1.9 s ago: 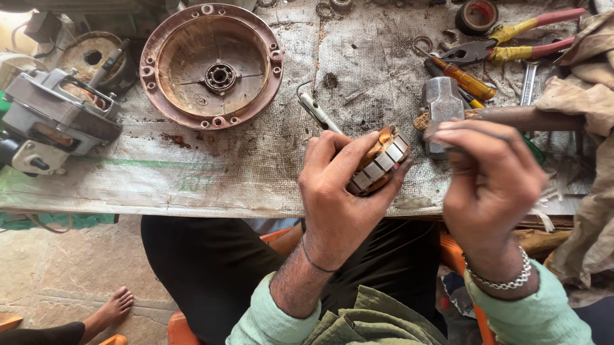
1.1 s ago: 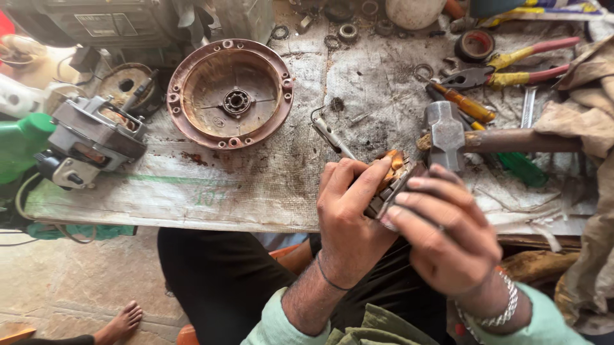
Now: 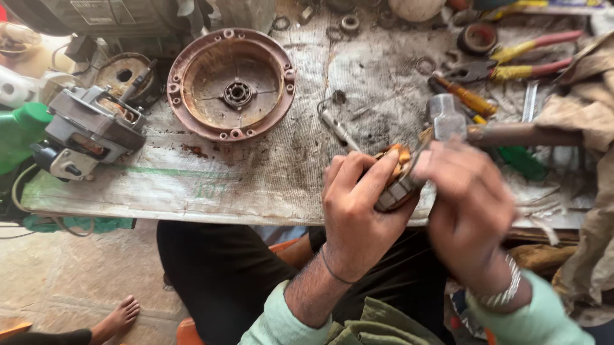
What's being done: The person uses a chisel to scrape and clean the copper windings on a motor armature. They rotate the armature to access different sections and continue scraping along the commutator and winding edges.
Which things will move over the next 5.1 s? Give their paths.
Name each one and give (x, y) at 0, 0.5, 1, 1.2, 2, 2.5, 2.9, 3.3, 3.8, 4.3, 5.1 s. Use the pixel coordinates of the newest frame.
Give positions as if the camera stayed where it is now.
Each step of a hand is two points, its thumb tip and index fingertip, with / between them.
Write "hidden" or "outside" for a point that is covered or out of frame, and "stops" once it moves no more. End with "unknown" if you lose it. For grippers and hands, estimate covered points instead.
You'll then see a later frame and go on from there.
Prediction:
copper-wound motor armature with shaft: (395, 175) (394, 176) (389, 167) (392, 163) (387, 173) (388, 173) stops
folded piece of sandpaper: (416, 161) (424, 150) (421, 158) (423, 155) (416, 163) (418, 163) (419, 165) (419, 165) (420, 167) (419, 166) (420, 162)
left hand: (410, 191)/(396, 150) (412, 186)/(397, 146) (414, 176)/(378, 138) (409, 178)/(382, 143) (410, 180)/(388, 151) stops
right hand: (440, 168)/(424, 167) (451, 160)/(435, 148) (434, 155)/(428, 151) (434, 154)/(430, 150) (423, 161)/(422, 153) (421, 163)/(422, 151) (422, 164)/(423, 153) (421, 164)/(423, 154) (421, 165)/(424, 157) (422, 165)/(424, 156) (420, 161)/(424, 150)

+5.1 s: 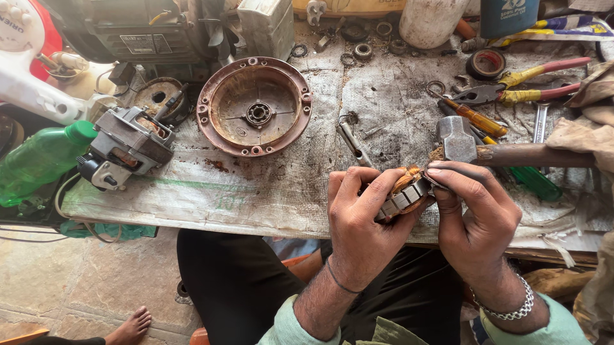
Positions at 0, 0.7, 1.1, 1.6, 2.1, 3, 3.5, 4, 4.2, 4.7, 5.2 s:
folded piece of sandpaper: (432, 180) (433, 181) (425, 186) (422, 188) (426, 181) (428, 185) (432, 178) (421, 202) (427, 192) (423, 197) (435, 181)
left hand: (423, 201)/(402, 169) (423, 201)/(402, 169) (420, 200)/(404, 169) (417, 205)/(401, 173) (421, 203)/(405, 171) (421, 205)/(405, 170) (423, 203)/(406, 170) (417, 211)/(402, 175) (417, 207)/(401, 175) (419, 214)/(403, 175) (419, 208)/(399, 172)
right hand: (432, 180)/(435, 169) (432, 180)/(435, 171) (430, 190)/(431, 186) (438, 194)/(425, 191) (433, 191)/(434, 187) (433, 192)/(436, 191) (448, 190)/(438, 187) (436, 211)/(421, 212) (452, 195)/(437, 193) (447, 214)/(427, 211) (435, 201)/(421, 198)

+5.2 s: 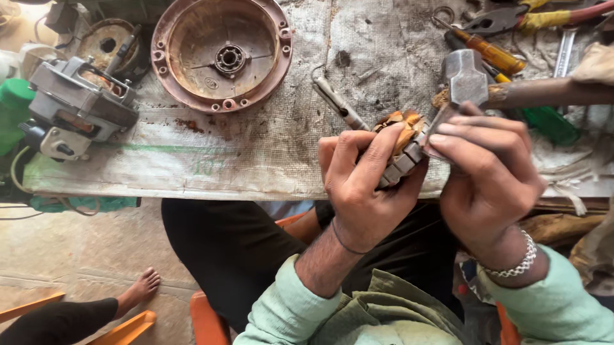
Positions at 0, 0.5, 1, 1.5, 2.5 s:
copper-wound motor armature with shaft: (400, 148) (405, 149) (402, 145) (414, 135) (412, 145)
folded piece of sandpaper: (437, 130) (420, 160) (414, 158) (455, 122) (444, 126)
left hand: (418, 161)/(397, 123) (422, 163)/(399, 125) (422, 162)/(400, 119) (426, 158)/(413, 105) (428, 162)/(410, 123)
right hand: (436, 153)/(422, 151) (433, 173)/(415, 176) (427, 174)/(414, 174) (458, 119)/(459, 121) (452, 148)/(435, 150)

